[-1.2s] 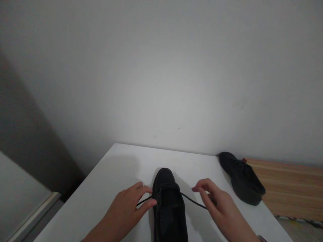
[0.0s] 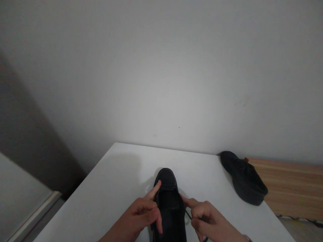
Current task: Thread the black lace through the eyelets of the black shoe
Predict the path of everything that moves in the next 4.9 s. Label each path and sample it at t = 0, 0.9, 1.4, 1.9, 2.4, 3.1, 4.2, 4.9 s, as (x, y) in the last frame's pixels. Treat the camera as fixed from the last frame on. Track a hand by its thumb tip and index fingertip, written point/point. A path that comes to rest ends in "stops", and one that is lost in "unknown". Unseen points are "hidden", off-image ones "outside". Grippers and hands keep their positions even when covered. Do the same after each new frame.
black shoelace: (171, 190) (181, 197) (179, 205) (171, 188) (168, 191) (167, 191) (169, 192) (172, 192)
left hand: (163, 210)/(164, 234) (158, 192)/(160, 213) (177, 211)/(177, 237) (148, 180)/(158, 187) (130, 176)/(136, 174) (136, 186)/(140, 183) (154, 196)/(162, 196) (164, 210)/(168, 194)
right hand: (188, 219)/(201, 236) (191, 195)/(195, 214) (180, 191)/(172, 195) (196, 174)/(189, 180) (208, 175)/(204, 181) (192, 198)/(188, 197) (185, 201)/(180, 200) (185, 205)/(179, 194)

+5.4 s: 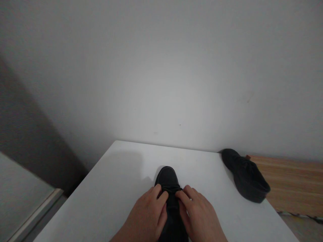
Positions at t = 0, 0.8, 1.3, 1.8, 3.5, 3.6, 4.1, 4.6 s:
black shoe: (172, 206) (171, 210) (167, 207) (163, 204) (169, 204) (169, 204) (167, 202) (167, 202)
black shoelace: (172, 191) (173, 192) (166, 194) (161, 197) (169, 192) stops
left hand: (161, 204)/(169, 203) (152, 196)/(162, 199) (157, 196)/(158, 196) (157, 207)/(154, 218) (166, 218)/(165, 240) (168, 219)/(165, 241) (157, 202)/(159, 214) (176, 237)/(177, 240)
right hand: (184, 202)/(175, 198) (192, 191)/(185, 196) (180, 202)/(173, 203) (170, 207)/(164, 213) (184, 224)/outside (185, 226)/outside (186, 210)/(181, 218) (182, 226)/(179, 236)

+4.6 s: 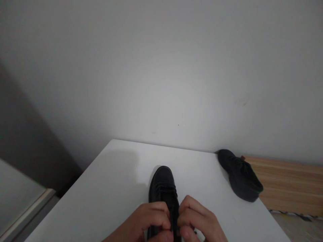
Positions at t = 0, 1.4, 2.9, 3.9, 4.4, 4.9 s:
black shoe: (164, 198) (164, 198) (164, 198) (166, 208) stops
left hand: (172, 238)/(173, 241) (135, 181)/(136, 180) (152, 200)/(160, 203) (156, 209)/(164, 209) (149, 184)/(152, 193) (155, 210)/(153, 216)
right hand: (179, 227)/(175, 236) (205, 186)/(194, 188) (184, 204)/(177, 202) (179, 209)/(171, 210) (197, 192)/(192, 198) (180, 206)/(180, 210)

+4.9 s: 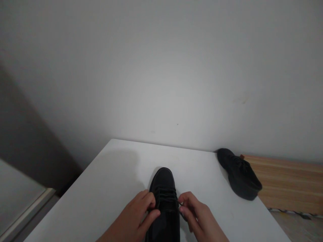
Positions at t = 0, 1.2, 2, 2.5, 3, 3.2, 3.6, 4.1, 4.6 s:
black shoe: (165, 207) (165, 207) (164, 194) (163, 199) (166, 199) (166, 199) (166, 199) (160, 198) (161, 203)
black shoelace: (166, 196) (166, 195) (166, 177) (166, 190) (165, 184) (165, 178) (165, 184) (166, 185) (168, 188)
left hand: (155, 209)/(153, 214) (158, 213)/(155, 222) (164, 181)/(163, 179) (169, 195)/(174, 197) (161, 192)/(169, 197) (167, 191)/(171, 193) (164, 187)/(165, 191) (158, 187)/(157, 190) (167, 190)/(167, 187)
right hand: (179, 205)/(180, 209) (177, 220)/(185, 225) (174, 193)/(176, 196) (170, 197)/(167, 199) (174, 186)/(167, 184) (170, 187)/(163, 186) (170, 185)/(167, 185) (179, 186)/(176, 190) (173, 192)/(173, 197)

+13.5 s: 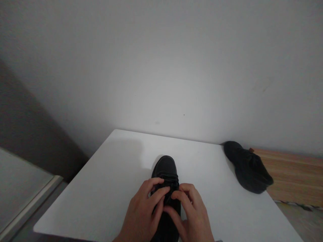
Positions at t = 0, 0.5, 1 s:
right hand: (171, 201)/(172, 198) (179, 205)/(176, 212) (182, 225)/(177, 229)

